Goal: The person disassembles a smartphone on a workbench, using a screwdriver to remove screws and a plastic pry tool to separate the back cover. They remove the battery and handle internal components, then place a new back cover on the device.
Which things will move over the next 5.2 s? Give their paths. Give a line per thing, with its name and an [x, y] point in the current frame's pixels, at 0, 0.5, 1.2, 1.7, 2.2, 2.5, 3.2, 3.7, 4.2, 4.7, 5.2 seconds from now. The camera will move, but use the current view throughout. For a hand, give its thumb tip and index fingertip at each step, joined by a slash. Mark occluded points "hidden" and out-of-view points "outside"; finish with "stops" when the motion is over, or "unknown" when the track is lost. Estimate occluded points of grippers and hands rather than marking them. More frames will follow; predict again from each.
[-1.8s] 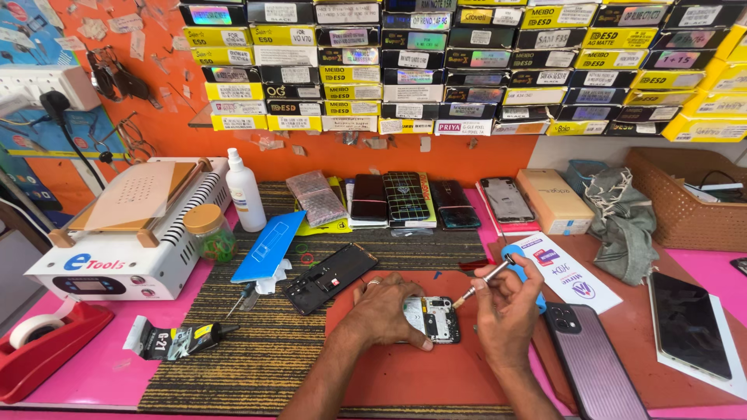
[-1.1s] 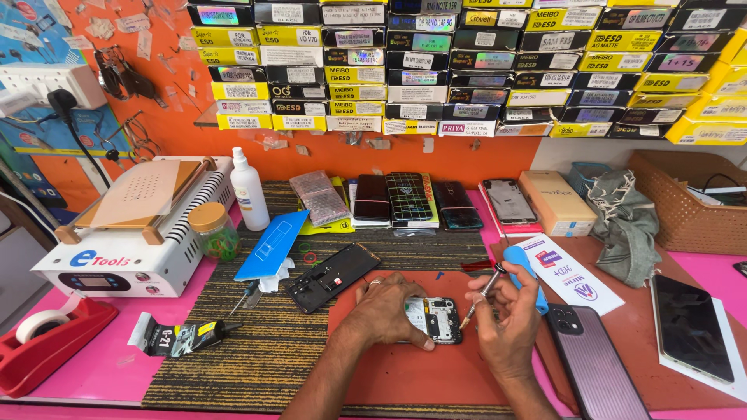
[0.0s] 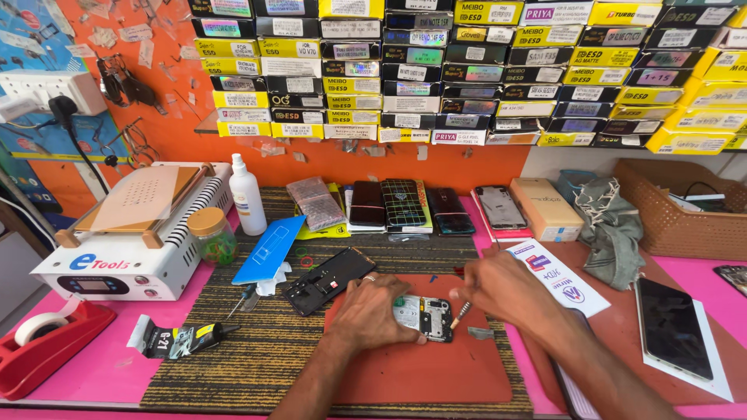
right hand: [454, 293]/[472, 288] [461, 304]/[473, 299] [466, 307]/[480, 298] [471, 301]/[467, 285] [450, 349]/[433, 292] [453, 337]/[435, 293] [449, 334]/[434, 297] [446, 334]/[435, 295] [443, 335]/[436, 292] [448, 320]/[437, 295] [440, 318]/[442, 312]

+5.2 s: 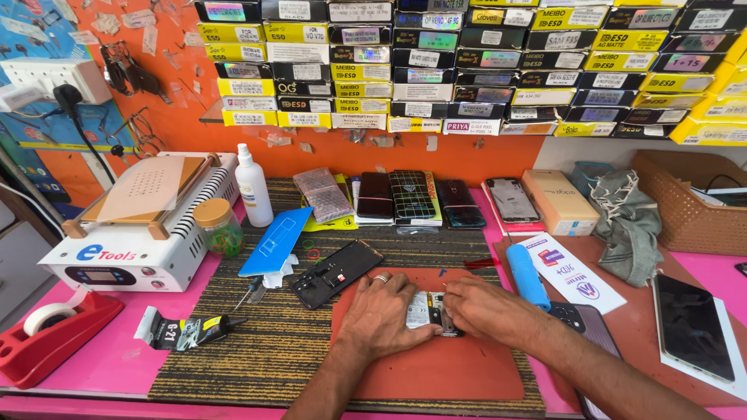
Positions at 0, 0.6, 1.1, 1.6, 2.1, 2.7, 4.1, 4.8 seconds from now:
right hand: [451, 315]/[453, 309] [457, 308]/[456, 307] [451, 321]/[457, 320] [370, 256]/[383, 258] [481, 298]/[496, 288] [487, 316]/[494, 304] stops

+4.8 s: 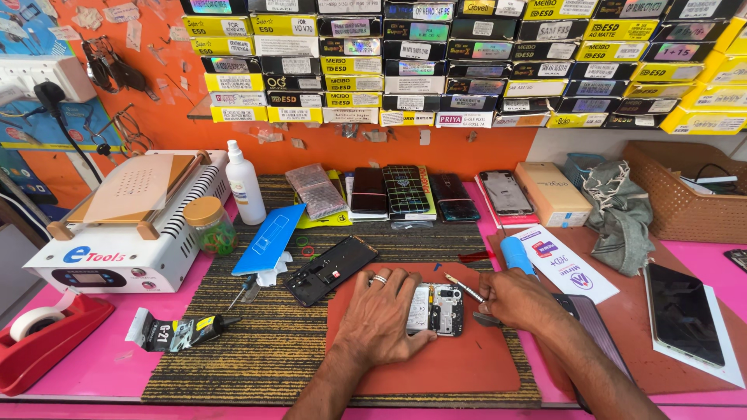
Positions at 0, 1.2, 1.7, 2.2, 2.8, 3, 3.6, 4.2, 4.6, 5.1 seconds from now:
black and silver motherboard cover: [446, 310] [446, 310] [446, 310] [443, 314] [448, 310] [449, 308] [345, 257] [332, 268] stops
left hand: [432, 339]/[412, 282] [412, 315]/[409, 281] [427, 328]/[419, 298] [435, 325]/[428, 320] [445, 332]/[434, 304] [446, 320]/[437, 284] [377, 257]/[349, 236] [409, 302]/[420, 300] [434, 317]/[428, 307] [429, 318]/[428, 311]
right hand: [482, 309]/[488, 298] [481, 311]/[488, 300] [463, 305]/[459, 288] [472, 305]/[459, 295] stops

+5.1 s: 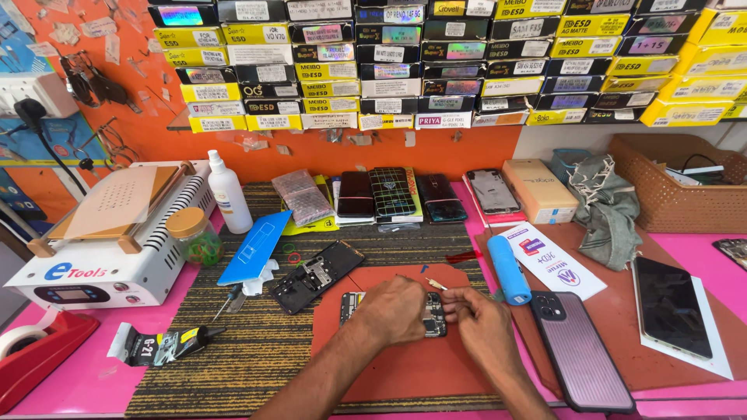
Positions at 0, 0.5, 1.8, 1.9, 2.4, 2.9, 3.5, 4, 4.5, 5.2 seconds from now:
opened smartphone with exposed battery: [393, 314] [394, 314] [381, 327] [379, 326] stops
metal precision screwdriver: [459, 301] [459, 301] [460, 304] [460, 299] [473, 282] [444, 273] [438, 269] [419, 266] [424, 275] [430, 274]
left hand: [412, 320]/[412, 313] [412, 322]/[414, 314] [415, 329]/[421, 295] [407, 329]/[416, 300] [415, 350]/[408, 306] [409, 347]/[406, 301] [413, 340]/[410, 295] [414, 340]/[405, 296] [412, 340]/[407, 293] [410, 333]/[403, 294]
right hand: [458, 304]/[445, 295] [458, 302]/[446, 295] [462, 314]/[458, 293] [461, 310]/[456, 288] [477, 287]/[480, 259] [440, 263]/[459, 239] [428, 279]/[454, 234] [405, 274]/[414, 240] [423, 271]/[429, 269] [428, 271]/[438, 261]

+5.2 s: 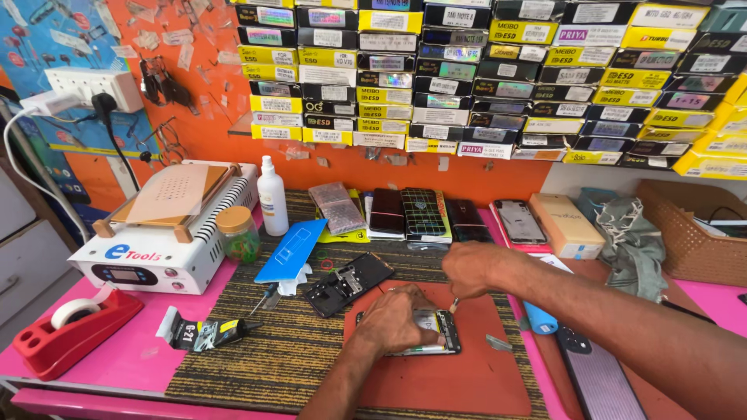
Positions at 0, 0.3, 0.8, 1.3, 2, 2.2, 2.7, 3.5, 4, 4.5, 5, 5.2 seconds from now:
left hand: [439, 347]/[432, 308] [437, 341]/[435, 307] [429, 305]/[414, 307] [413, 281]/[407, 294] [356, 268]/[360, 264] [362, 269]/[366, 263] [416, 311]/[419, 306] [439, 319]/[434, 314] [442, 322]/[432, 316] [438, 321]/[430, 315] [437, 317]/[436, 311] [439, 317]/[439, 310]
right hand: [458, 290]/[467, 282] [451, 291]/[463, 282] [453, 287]/[462, 284] [451, 299]/[460, 290] [451, 300]/[464, 297] [460, 298]/[453, 293] [436, 297]/[468, 285] [461, 303]/[478, 292] [458, 304]/[473, 298] [461, 316]/[456, 298] [444, 300]/[467, 290] [453, 298]/[470, 290]

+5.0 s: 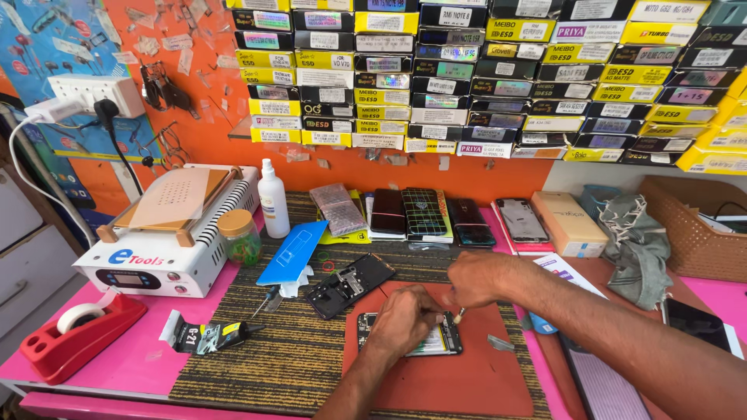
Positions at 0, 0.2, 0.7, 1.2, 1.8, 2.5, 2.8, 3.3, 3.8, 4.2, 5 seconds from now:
metal precision screwdriver: [465, 302] [455, 296] [464, 309] [464, 310] [458, 294] [467, 300] [469, 299] [467, 301] [473, 302] [473, 303] [477, 316]
left hand: [439, 320]/[438, 313] [441, 320]/[441, 312] [439, 319]/[431, 313] [431, 311]/[433, 309] [435, 315]/[433, 313] [421, 296]/[426, 295] [358, 277]/[365, 273] [422, 317]/[431, 314] [448, 340]/[449, 331] [453, 337]/[449, 326] [384, 281]/[389, 283]
right hand: [445, 303]/[469, 292] [455, 300]/[472, 292] [461, 314]/[479, 302] [463, 319]/[483, 305] [449, 299]/[457, 254] [451, 316]/[474, 272] [457, 311]/[478, 267] [463, 310]/[472, 267] [468, 310]/[484, 268] [460, 313]/[487, 271] [473, 322]/[492, 281]

